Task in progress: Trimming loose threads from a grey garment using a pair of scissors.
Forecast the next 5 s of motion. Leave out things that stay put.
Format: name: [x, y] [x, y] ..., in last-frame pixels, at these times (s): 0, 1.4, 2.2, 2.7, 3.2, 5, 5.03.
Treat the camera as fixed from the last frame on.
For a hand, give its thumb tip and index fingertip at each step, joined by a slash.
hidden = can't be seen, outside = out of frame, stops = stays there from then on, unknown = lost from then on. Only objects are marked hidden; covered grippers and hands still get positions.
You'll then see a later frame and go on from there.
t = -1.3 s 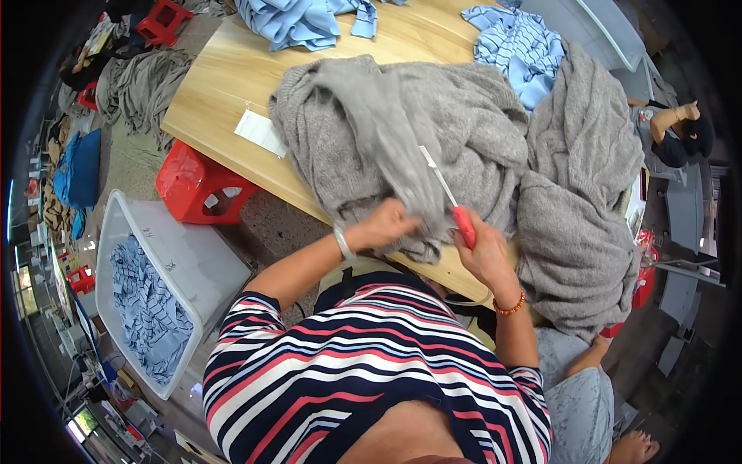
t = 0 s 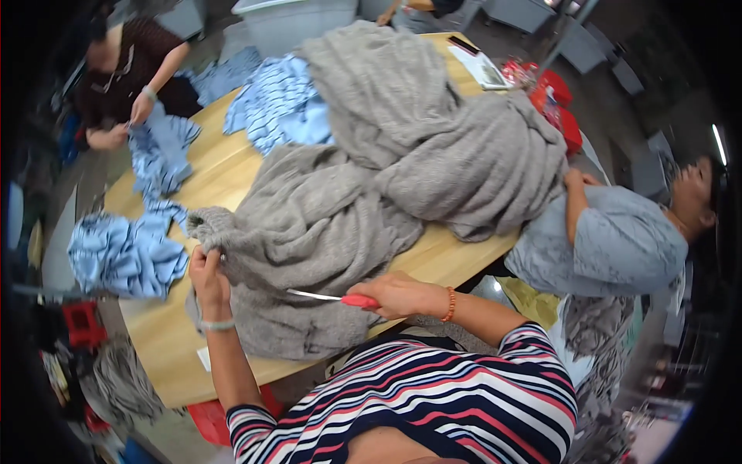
red-handled thread scissors: [345, 299] [425, 211] [365, 366] [376, 305] [338, 344] [247, 344] [246, 343]
grey knitted garment: [307, 244] [318, 313] [310, 317] [303, 322] [296, 318] [260, 314] [260, 314]
left hand: [217, 248]/[214, 248] [314, 326]/[300, 323] [274, 347]/[266, 339] [294, 345]/[287, 344] [287, 334]/[284, 330] [213, 326]/[213, 324] [213, 326]/[212, 324]
right hand: [370, 306]/[354, 294] [436, 234]/[428, 209] [381, 357]/[360, 352] [392, 315]/[376, 302] [357, 348]/[339, 333] [252, 352]/[243, 338] [252, 352]/[243, 337]

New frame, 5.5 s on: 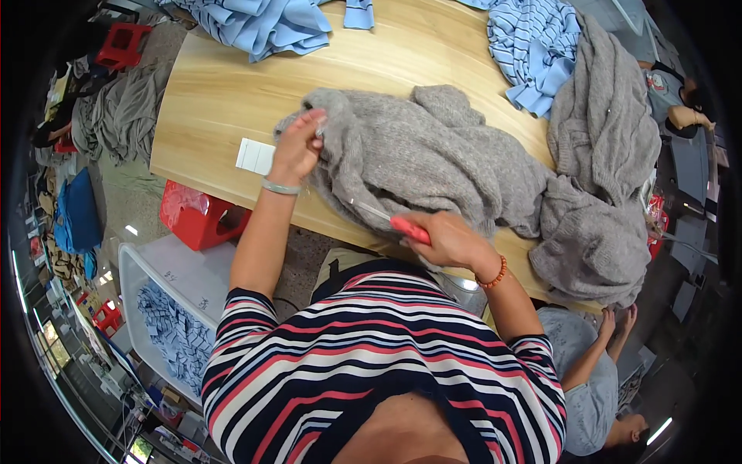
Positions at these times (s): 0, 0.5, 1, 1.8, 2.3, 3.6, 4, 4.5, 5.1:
red-handled thread scissors: [397, 223] [473, 209] [434, 246] [478, 225] [520, 181] [496, 232] [492, 237] [490, 246] [498, 253]
grey knitted garment: [412, 162] [422, 176] [428, 172] [453, 149] [464, 150] [469, 145] [475, 151] [477, 150] [488, 158]
left hand: [318, 118]/[320, 109] [343, 147]/[339, 134] [358, 170]/[368, 159] [430, 185]/[433, 169] [450, 190]/[454, 178] [434, 167]/[437, 161] [438, 178]/[444, 171] [439, 182]/[442, 173] [459, 195]/[458, 179]
right hand: [406, 243]/[399, 219] [480, 224]/[484, 190] [447, 263]/[443, 235] [481, 244]/[482, 220] [515, 197]/[523, 174] [501, 256]/[499, 230] [497, 258]/[496, 232] [496, 268]/[495, 245] [502, 270]/[502, 250]

